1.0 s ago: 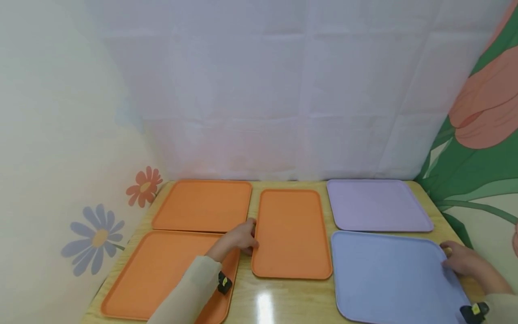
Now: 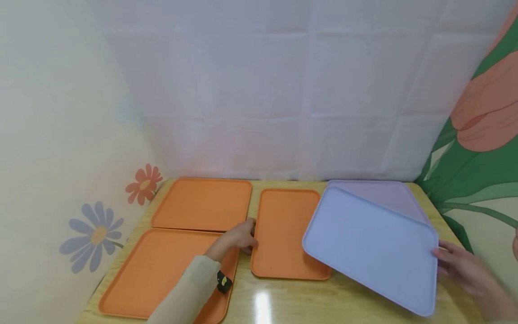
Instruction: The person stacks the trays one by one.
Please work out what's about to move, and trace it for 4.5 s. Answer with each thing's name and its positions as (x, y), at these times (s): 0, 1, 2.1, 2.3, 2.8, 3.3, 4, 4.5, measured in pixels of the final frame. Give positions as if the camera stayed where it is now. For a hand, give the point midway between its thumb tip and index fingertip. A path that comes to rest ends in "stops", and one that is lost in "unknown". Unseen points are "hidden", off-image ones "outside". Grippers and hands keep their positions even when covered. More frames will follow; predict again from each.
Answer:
blue plastic tray: (374, 247) (307, 220) (292, 224) (292, 224) (293, 226) (292, 230) (295, 231) (296, 233)
left hand: (241, 230) (248, 211) (241, 199) (242, 199) (244, 203) (243, 208) (243, 218) (244, 217)
right hand: (410, 243) (335, 240) (310, 226) (310, 226) (310, 229) (308, 231) (311, 230) (348, 215)

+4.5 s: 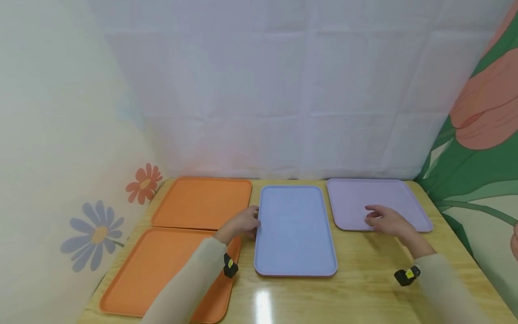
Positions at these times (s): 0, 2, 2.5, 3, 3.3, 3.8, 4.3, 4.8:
lavender plastic tray: (377, 202) (379, 206) (389, 202) (364, 202) (347, 202) (325, 199) (306, 200) (296, 204)
left hand: (244, 216) (245, 217) (246, 216) (252, 210) (262, 216) (262, 212) (250, 203) (237, 199)
right hand: (347, 213) (409, 221) (413, 212) unknown

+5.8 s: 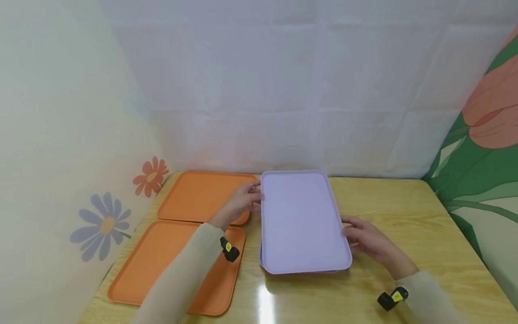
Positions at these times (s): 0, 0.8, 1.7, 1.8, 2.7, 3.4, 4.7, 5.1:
left hand: (248, 188) (250, 188) (251, 191) (251, 192) (236, 189) (194, 198) (140, 230) unknown

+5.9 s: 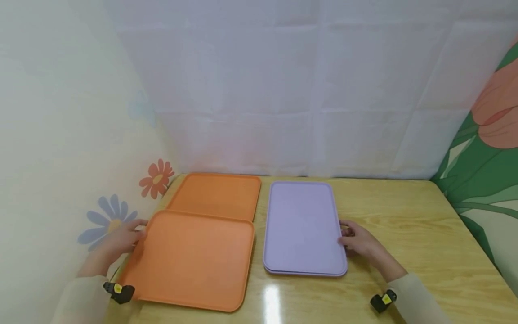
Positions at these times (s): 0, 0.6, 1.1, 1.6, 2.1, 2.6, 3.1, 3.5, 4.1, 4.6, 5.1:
orange plastic tray: (192, 257) (213, 232) (245, 212) (269, 211) (282, 211) (289, 213) (291, 223) (297, 220) (301, 218) (303, 219) (303, 224)
left hand: (134, 226) (150, 222) (180, 217) (205, 215) (218, 217) (222, 213) (236, 214) (244, 218) (249, 221) stops
right hand: (321, 230) (321, 225) (299, 221) (297, 212) (306, 208) (315, 206) (316, 201) (314, 195) (313, 190) (314, 193) (316, 196)

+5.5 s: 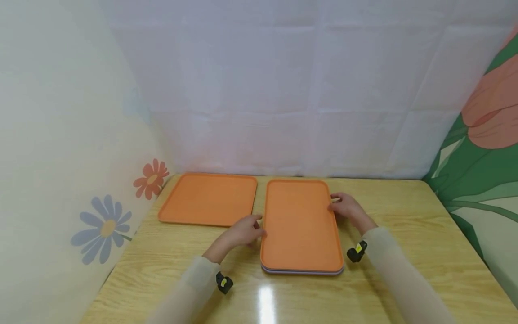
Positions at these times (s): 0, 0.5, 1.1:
left hand: (246, 221) (204, 202) (172, 191)

